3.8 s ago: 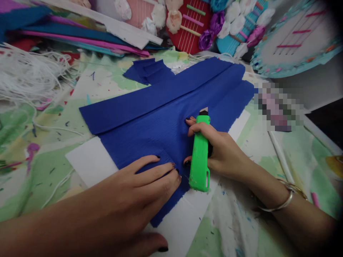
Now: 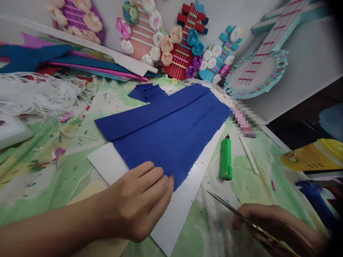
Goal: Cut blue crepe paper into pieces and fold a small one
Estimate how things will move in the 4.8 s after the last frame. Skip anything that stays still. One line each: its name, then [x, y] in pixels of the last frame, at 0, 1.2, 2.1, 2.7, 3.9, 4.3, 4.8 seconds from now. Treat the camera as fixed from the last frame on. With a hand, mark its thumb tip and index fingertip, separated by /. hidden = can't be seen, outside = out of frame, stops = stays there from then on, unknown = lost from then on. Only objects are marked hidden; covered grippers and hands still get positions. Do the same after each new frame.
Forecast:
gold-handled scissors: [253, 226] [207, 185] [205, 185] [204, 186] [204, 185] [201, 182] [197, 178]
left hand: [164, 193]/[176, 185] [162, 204]/[172, 194] [161, 207]/[171, 196] [162, 205]/[172, 195] [162, 213]/[170, 199] [163, 219]/[172, 201] [162, 217]/[171, 200]
right hand: outside/[238, 215] [207, 187]/[205, 197] [201, 188]/[203, 198] [203, 192]/[203, 201] [203, 187]/[201, 198] [198, 183]/[199, 196] [192, 175]/[191, 190]

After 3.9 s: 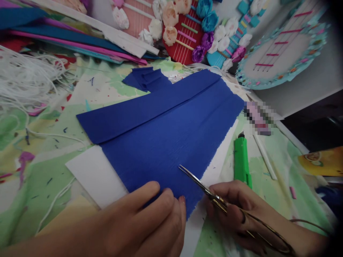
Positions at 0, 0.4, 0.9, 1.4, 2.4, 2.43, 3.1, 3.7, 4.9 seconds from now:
gold-handled scissors: [224, 206] [220, 202] [215, 197] [215, 197] [213, 197] [212, 197] [211, 195] [209, 194] [205, 188]
left hand: [167, 238]/[178, 219] [169, 243]/[179, 220] [167, 245]/[179, 221] [165, 250]/[177, 221] [178, 239]/[188, 218] [179, 238]/[188, 217] [179, 242]/[190, 220] [180, 240]/[190, 222] [181, 238]/[190, 224]
right hand: [228, 215]/[218, 221] [219, 209]/[214, 217] [211, 197]/[204, 209] [211, 200]/[207, 209] [208, 201]/[204, 209] [209, 200]/[205, 209] [204, 198]/[206, 205] [202, 198]/[203, 204] [196, 188]/[199, 197]

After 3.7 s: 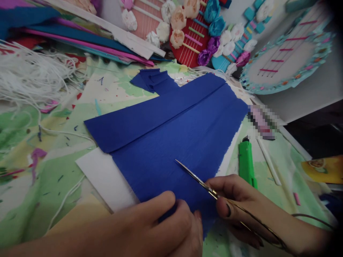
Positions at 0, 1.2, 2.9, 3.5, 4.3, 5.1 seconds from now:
gold-handled scissors: [219, 197] [215, 191] [211, 190] stops
right hand: [214, 201]/[211, 207] [208, 191]/[206, 200] [198, 195]/[200, 202] [202, 188]/[198, 191] [195, 189]/[197, 198] [199, 189]/[199, 196]

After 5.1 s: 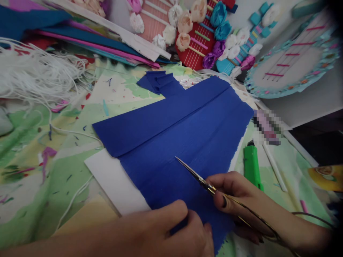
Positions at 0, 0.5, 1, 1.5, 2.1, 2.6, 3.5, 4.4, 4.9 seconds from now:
gold-handled scissors: [218, 193] [217, 193] [237, 195] [262, 228] [260, 246] [257, 246] [254, 244] [289, 244] [293, 214]
large blue crepe paper sheet: [181, 141] [181, 141] [181, 141] [189, 145] [189, 143] [189, 143] [188, 143] [215, 137] [200, 127]
left hand: [197, 242]/[199, 231] [198, 247]/[200, 234] [200, 255]/[208, 236] outside/[205, 233] outside/[205, 241] outside/[206, 242] outside/[207, 241] [194, 200]/[206, 191] [134, 114]/[133, 113]
right hand: [208, 193]/[205, 200] [207, 197]/[210, 206] [238, 190]/[228, 206] [265, 230]/[251, 244] outside outside [247, 254]/outside outside/[268, 256] unknown

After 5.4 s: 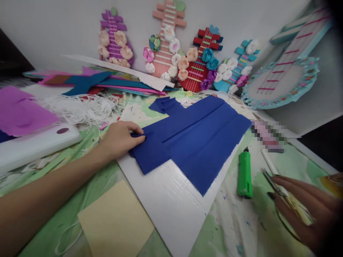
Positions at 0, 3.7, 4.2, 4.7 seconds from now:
green utility knife: [245, 174] [217, 183] [211, 140] [208, 140]
gold-handled scissors: [284, 196] [278, 188] stops
large blue crepe paper sheet: [194, 137] [186, 122] stops
pale yellow paper square: [116, 221] hidden [193, 151] [189, 158]
right hand: [272, 196]/[268, 179] [223, 215]/[208, 214] [202, 143]/[208, 159] [201, 151]/[202, 162]

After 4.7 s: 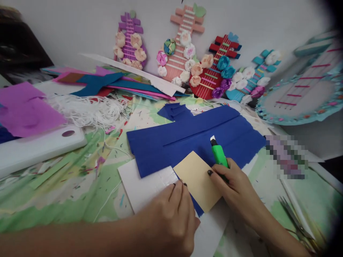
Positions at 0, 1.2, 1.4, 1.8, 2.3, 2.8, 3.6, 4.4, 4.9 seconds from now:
green utility knife: [220, 158] [214, 159] [216, 164] [230, 179] [216, 174] [216, 174] [220, 177] [221, 168] [219, 168]
large blue crepe paper sheet: [197, 141] [197, 141] [211, 137] [208, 138] [213, 145] [214, 142] [212, 146] [204, 145] [204, 145]
pale yellow paper square: [199, 180] [197, 184] [197, 192] [202, 208] stops
left hand: [200, 219]/[195, 198] [183, 186]/[181, 189] [165, 149]/[161, 140] [164, 155]/[160, 141] [159, 154]/[157, 140] [156, 154]/[158, 142] [160, 151]/[160, 142] [167, 160]/[162, 161] [169, 172]/[162, 177]
right hand: [212, 171]/[212, 183] [208, 174]/[210, 185] [208, 181]/[214, 191] [225, 185]/[223, 146] [222, 168]/[221, 186] [214, 184]/[205, 171] [208, 186]/[202, 182] [231, 176]/[223, 168] [230, 174]/[221, 167]

